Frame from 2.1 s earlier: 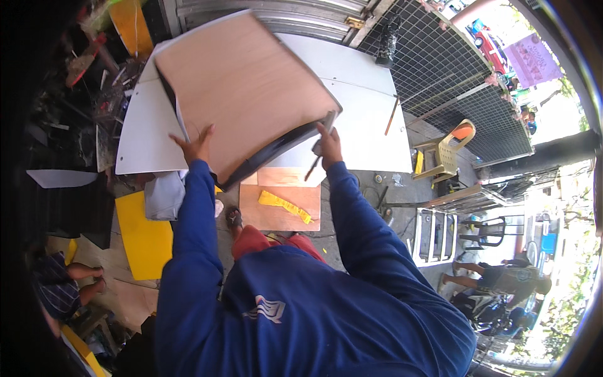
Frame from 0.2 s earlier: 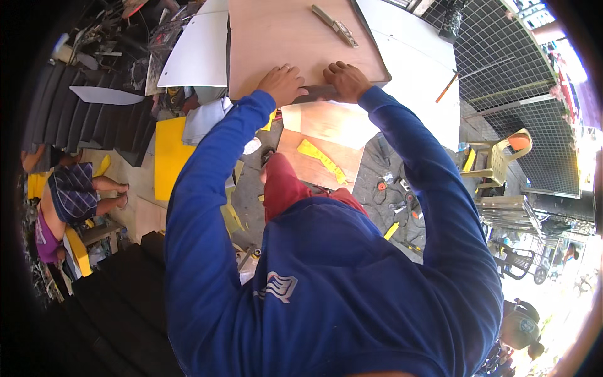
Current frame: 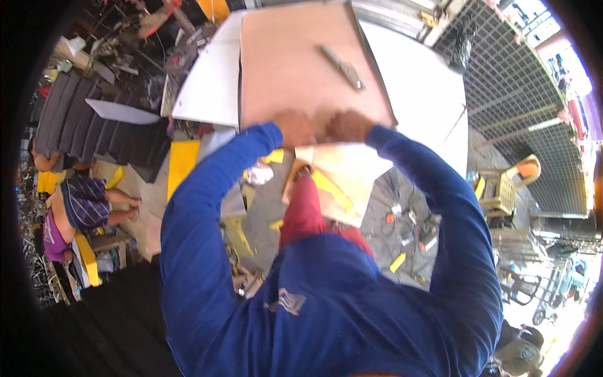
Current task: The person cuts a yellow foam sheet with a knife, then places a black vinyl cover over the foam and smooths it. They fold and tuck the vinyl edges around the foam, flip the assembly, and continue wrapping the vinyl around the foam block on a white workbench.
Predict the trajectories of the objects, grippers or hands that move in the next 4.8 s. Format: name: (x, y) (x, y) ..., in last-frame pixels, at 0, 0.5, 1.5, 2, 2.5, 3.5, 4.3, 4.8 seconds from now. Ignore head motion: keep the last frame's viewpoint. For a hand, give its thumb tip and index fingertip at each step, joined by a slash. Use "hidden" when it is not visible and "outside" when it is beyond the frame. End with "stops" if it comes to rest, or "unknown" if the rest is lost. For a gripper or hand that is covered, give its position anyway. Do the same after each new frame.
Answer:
plywood-backed foam cushion with black vinyl cover: (306, 71) (300, 69) (304, 56) (305, 64) (308, 71) (302, 65) (319, 63) (324, 63)
metal stapler: (343, 68) (343, 68) (343, 68) (364, 59) (333, 139) (373, 136) (388, 49) (388, 49)
left hand: (309, 142)/(306, 140) (309, 161)/(315, 161) (311, 124)/(303, 82) (311, 115)/(305, 79) (319, 111)/(315, 81) (299, 92)/(262, 91) (301, 113)/(296, 103) (338, 102)/(327, 99)
right hand: (329, 141)/(335, 132) (341, 150)/(341, 148) (328, 103)/(330, 98) (356, 62)/(357, 66) (320, 141)/(336, 146) (371, 115)/(368, 123) (367, 113)/(375, 101) (403, 94)/(413, 93)

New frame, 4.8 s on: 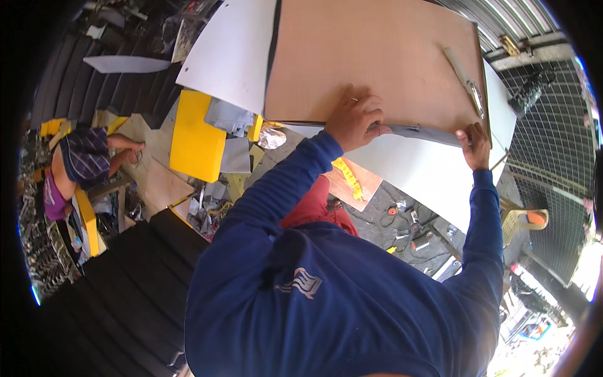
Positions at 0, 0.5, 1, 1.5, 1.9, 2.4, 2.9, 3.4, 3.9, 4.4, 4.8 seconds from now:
plywood-backed foam cushion with black vinyl cover: (377, 61) (388, 55) (344, 43) (368, 51) (382, 65) (379, 60) (377, 57) (388, 58) (378, 44) (357, 39) (366, 34)
left hand: (380, 125)/(368, 117) (276, 102)/(266, 116) (269, 114)/(266, 130) (267, 104)/(261, 109) (289, 124)/(290, 116) (292, 128)/(287, 121) (340, 109)/(337, 98) (332, 100)/(333, 85) (345, 124)/(343, 116) (336, 152)/(339, 150) (343, 128)/(349, 116)
right hand: (455, 131)/(466, 132) (283, 66)/(295, 50) (278, 76)/(278, 54) (285, 70)/(292, 52) (367, 132)/(367, 114) (366, 127)/(366, 116) (385, 115)/(390, 105) (439, 102)/(432, 89) (367, 131)/(364, 115) (371, 137)/(368, 135) (369, 126)/(363, 124)

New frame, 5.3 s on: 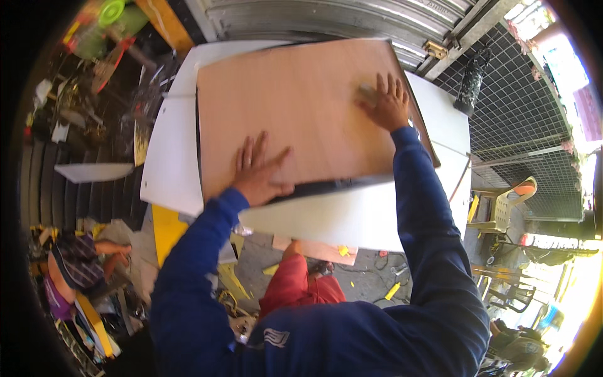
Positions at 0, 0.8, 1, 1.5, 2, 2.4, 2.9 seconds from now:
plywood-backed foam cushion with black vinyl cover: (306, 113) (293, 126) (276, 125) (270, 139) (283, 126) (281, 128) (240, 149)
metal stapler: (382, 101) (307, 215) (308, 208) (320, 180) (334, 147) (336, 175) (336, 175)
left hand: (289, 191)/(288, 149) (297, 177)/(301, 151) (297, 177)/(301, 152) (329, 185)/(343, 173) (233, 211)/(222, 203) (228, 211)/(218, 210) (226, 210)/(221, 211)
right hand: (359, 95)/(375, 79) (302, 212)/(317, 212) (303, 210)/(318, 213) (308, 213)/(315, 210) (324, 142)/(339, 126) (238, 202)/(218, 153) (246, 197)/(217, 145)

